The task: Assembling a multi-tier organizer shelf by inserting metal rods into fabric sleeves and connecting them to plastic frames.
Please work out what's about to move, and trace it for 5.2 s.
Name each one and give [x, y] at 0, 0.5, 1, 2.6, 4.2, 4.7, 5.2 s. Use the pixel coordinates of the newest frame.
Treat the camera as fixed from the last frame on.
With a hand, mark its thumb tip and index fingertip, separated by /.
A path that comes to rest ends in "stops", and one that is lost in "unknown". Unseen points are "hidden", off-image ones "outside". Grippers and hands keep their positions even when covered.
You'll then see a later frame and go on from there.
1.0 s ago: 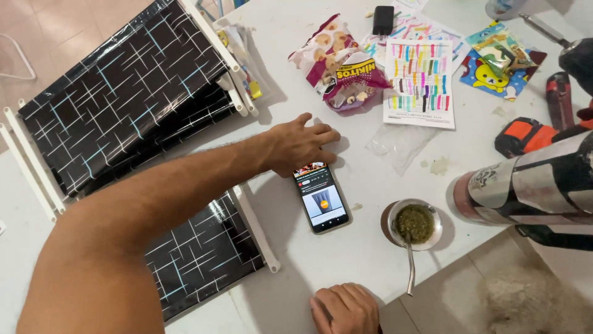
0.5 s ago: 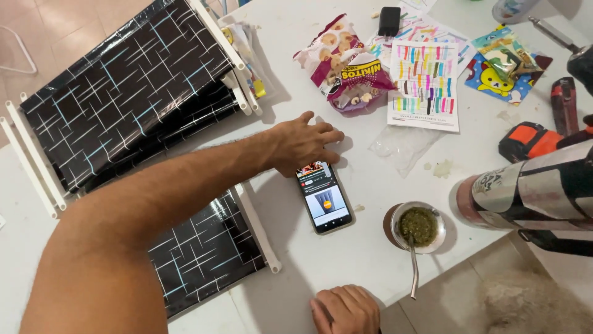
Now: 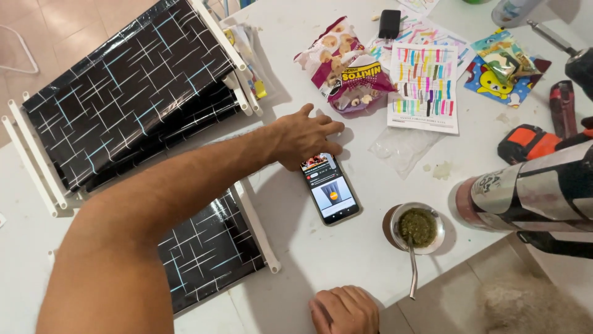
smartphone: [328, 183] [336, 167] stops
black patterned shelf panel with white frames: [204, 249] [204, 249] [204, 249] [204, 249] [204, 249] [134, 247] [77, 307]
small grey and black fabric sleeve with metal rods: hidden hidden outside outside [275, 331] stops
left hand: [304, 162]/[340, 152] [318, 194]/[339, 177] outside outside outside outside/[60, 329] outside
right hand: [317, 296]/[320, 302] [315, 300]/[320, 299] outside [299, 321]/[293, 284] [252, 239]/[236, 217] [260, 210]/[261, 193] [261, 252]/[248, 264]

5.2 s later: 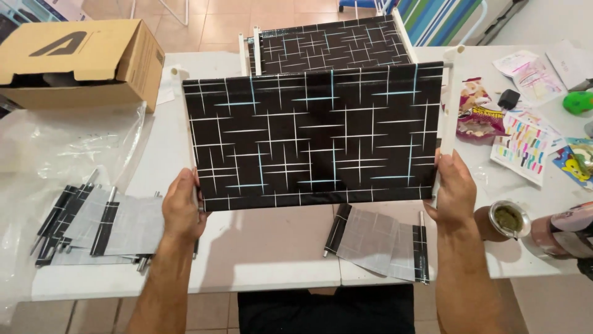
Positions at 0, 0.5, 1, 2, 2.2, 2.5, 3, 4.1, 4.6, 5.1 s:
black patterned shelf panel with white frames: [315, 137] [306, 142] [292, 148] [297, 162] [287, 161] [284, 163] [300, 171] [333, 157] stops
small grey and black fabric sleeve with metal rods: [378, 243] [378, 243] [378, 243] [378, 243] [378, 243] [378, 243] [378, 243] [382, 255] [355, 201] [397, 186]
left hand: [183, 172]/[198, 188] [178, 175]/[193, 192] [198, 195]/[199, 193] [192, 197]/[196, 187] [195, 190]/[191, 195] [193, 191]/[193, 193] [214, 181]/[210, 173] [338, 249]/[338, 231] [314, 196]/[305, 204] [346, 151]/[356, 115]
right hand: [447, 154]/[433, 159] [438, 154]/[426, 149] [400, 165]/[405, 160] [418, 117]/[424, 107] [424, 116]/[430, 105] [425, 122]/[427, 116] [384, 143]/[402, 123] [420, 261]/[432, 239] [392, 217]/[389, 222] [426, 236]/[483, 206]

